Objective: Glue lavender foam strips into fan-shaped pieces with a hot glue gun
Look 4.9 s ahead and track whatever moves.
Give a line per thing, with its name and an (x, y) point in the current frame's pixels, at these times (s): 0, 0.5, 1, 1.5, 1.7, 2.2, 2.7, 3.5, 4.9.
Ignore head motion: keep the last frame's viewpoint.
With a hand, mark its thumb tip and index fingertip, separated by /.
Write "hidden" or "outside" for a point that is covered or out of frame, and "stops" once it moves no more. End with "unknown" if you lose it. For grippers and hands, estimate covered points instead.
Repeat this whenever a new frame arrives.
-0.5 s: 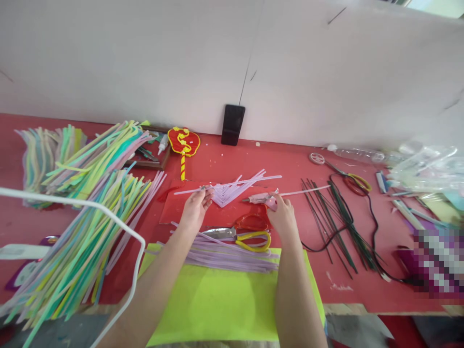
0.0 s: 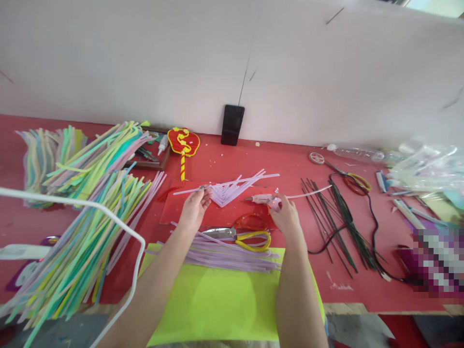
pink hot glue gun: (268, 200) (270, 199) (279, 201) (271, 199) (281, 203) stops
single lavender strip: (227, 184) (227, 183) (227, 182) (227, 182) (226, 185) (208, 173) (220, 177) (228, 185) (229, 186)
left hand: (205, 187)/(205, 188) (205, 187)/(204, 188) (204, 188)/(204, 188) (204, 188)/(204, 188) (206, 187)/(206, 189) (187, 181)/(188, 181) (197, 185)/(197, 184) (204, 188)/(204, 189) (204, 188)/(205, 188)
right hand: (275, 210)/(274, 197) (277, 210)/(276, 193) (283, 211)/(286, 197) (270, 193)/(263, 195) (238, 200)/(237, 213) (232, 199)/(230, 212) (232, 201)/(223, 212) (230, 202)/(222, 214) (229, 227)/(233, 236)

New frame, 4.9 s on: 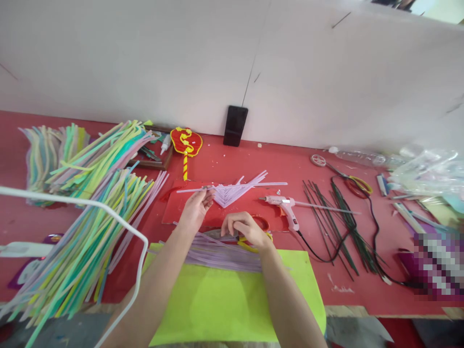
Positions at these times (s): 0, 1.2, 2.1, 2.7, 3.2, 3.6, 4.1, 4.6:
single lavender strip: (232, 187) (239, 198) (244, 200) (244, 201) (245, 197) (242, 196) (238, 200) (235, 202)
left hand: (207, 188)/(208, 188) (229, 203)/(227, 202) (233, 206)/(231, 205) (235, 210)/(235, 215) (233, 203)/(232, 208) (234, 207)/(233, 214) (230, 208)/(229, 213) (230, 211)/(226, 215)
right hand: (233, 228)/(236, 237) (251, 194)/(246, 202) (251, 194)/(245, 199) (250, 195)/(245, 199) (238, 200)/(237, 206) (240, 199)/(239, 205) (243, 196)/(244, 197) (237, 200)/(242, 200)

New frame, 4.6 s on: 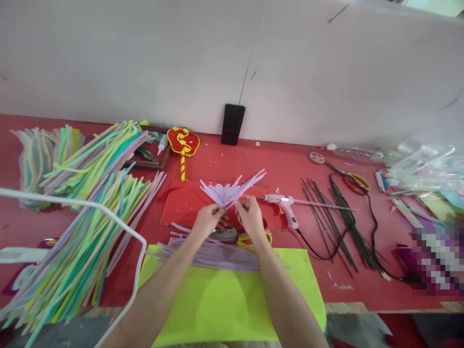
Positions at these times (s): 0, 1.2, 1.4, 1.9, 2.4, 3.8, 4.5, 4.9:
left hand: (228, 210)/(225, 215) (224, 212)/(225, 216) (222, 211)/(225, 215) (221, 210)/(223, 215) (215, 209)/(219, 204) (230, 215)/(230, 217) (227, 225)/(233, 223) (222, 219)/(224, 202)
right hand: (236, 200)/(240, 200) (247, 197)/(248, 199) (253, 196)/(253, 197) (236, 202)/(236, 203) (231, 206)/(224, 203) (238, 211)/(225, 201) (293, 199)/(291, 202) (290, 203)/(287, 214)

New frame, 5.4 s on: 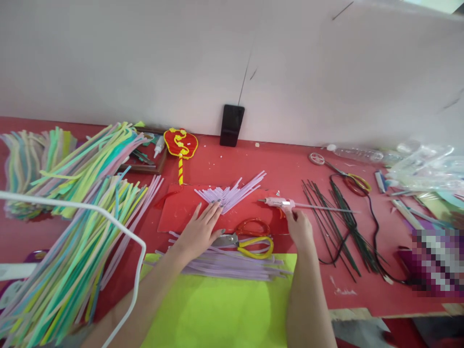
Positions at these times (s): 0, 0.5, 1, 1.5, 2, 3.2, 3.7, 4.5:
pink hot glue gun: (281, 204) (283, 194) (263, 196) (260, 199) (255, 201) stops
left hand: (221, 228)/(224, 209) (213, 213)/(219, 206) (217, 206)/(221, 207) (219, 208)/(221, 208) (219, 210)/(222, 208) (219, 209)/(223, 209) (218, 208)/(223, 208) (221, 213)/(222, 209)
right hand: (287, 207)/(286, 214) (289, 200)/(287, 203) (267, 203)/(268, 203) (254, 210)/(266, 204) (251, 213)/(262, 204) (253, 211)/(258, 205) (256, 211)/(259, 206) (258, 212)/(260, 206)

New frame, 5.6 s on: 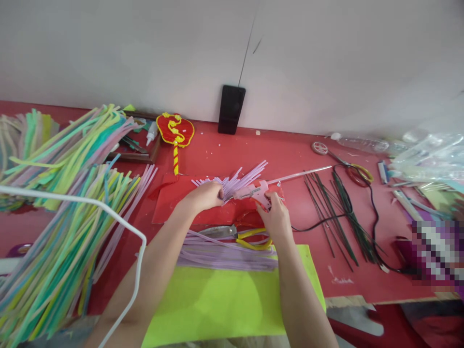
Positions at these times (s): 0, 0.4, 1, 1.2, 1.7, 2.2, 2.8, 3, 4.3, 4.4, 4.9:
pink hot glue gun: (255, 192) (256, 192) (261, 192) (263, 191) (266, 190) (269, 189) (275, 188) (280, 187) (281, 191) (281, 191) (285, 193)
left hand: (219, 202)/(221, 203) (219, 202)/(221, 201) (219, 203)/(221, 201) (219, 202)/(220, 200) (219, 202)/(221, 200) (218, 202)/(220, 200) (219, 203)/(220, 200) (218, 203)/(220, 200) (218, 202)/(222, 201) (219, 202)/(222, 201) (213, 189)/(216, 190)
right hand: (259, 202)/(262, 198) (259, 203)/(262, 197) (263, 202)/(267, 197) (265, 202)/(268, 196) (267, 201)/(270, 196) (269, 201)/(273, 195) (272, 198)/(279, 195) (274, 198)/(284, 194) (281, 196)/(292, 193) (282, 195)/(287, 193) (259, 197)/(256, 197)

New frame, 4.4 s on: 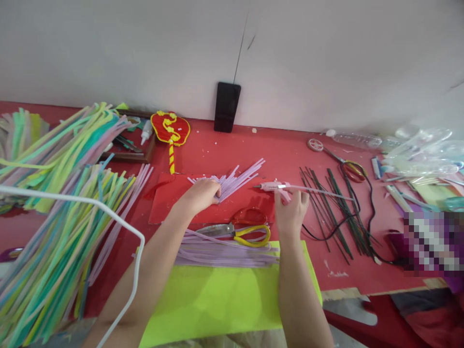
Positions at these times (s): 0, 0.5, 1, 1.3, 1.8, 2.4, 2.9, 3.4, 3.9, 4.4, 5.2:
left hand: (217, 201)/(219, 199) (210, 187)/(212, 189) (214, 198)/(220, 196) (216, 199)/(221, 198) (217, 195)/(219, 197) (218, 196)/(219, 197) (216, 202)/(220, 197) stops
right hand: (278, 192)/(283, 190) (256, 195)/(253, 195) (235, 204)/(226, 198) (232, 206)/(223, 202) (231, 207)/(222, 202) (230, 207)/(222, 201) (230, 206)/(222, 201) (231, 207)/(223, 203) (235, 206)/(231, 195) (236, 205)/(235, 190) (234, 204)/(235, 189)

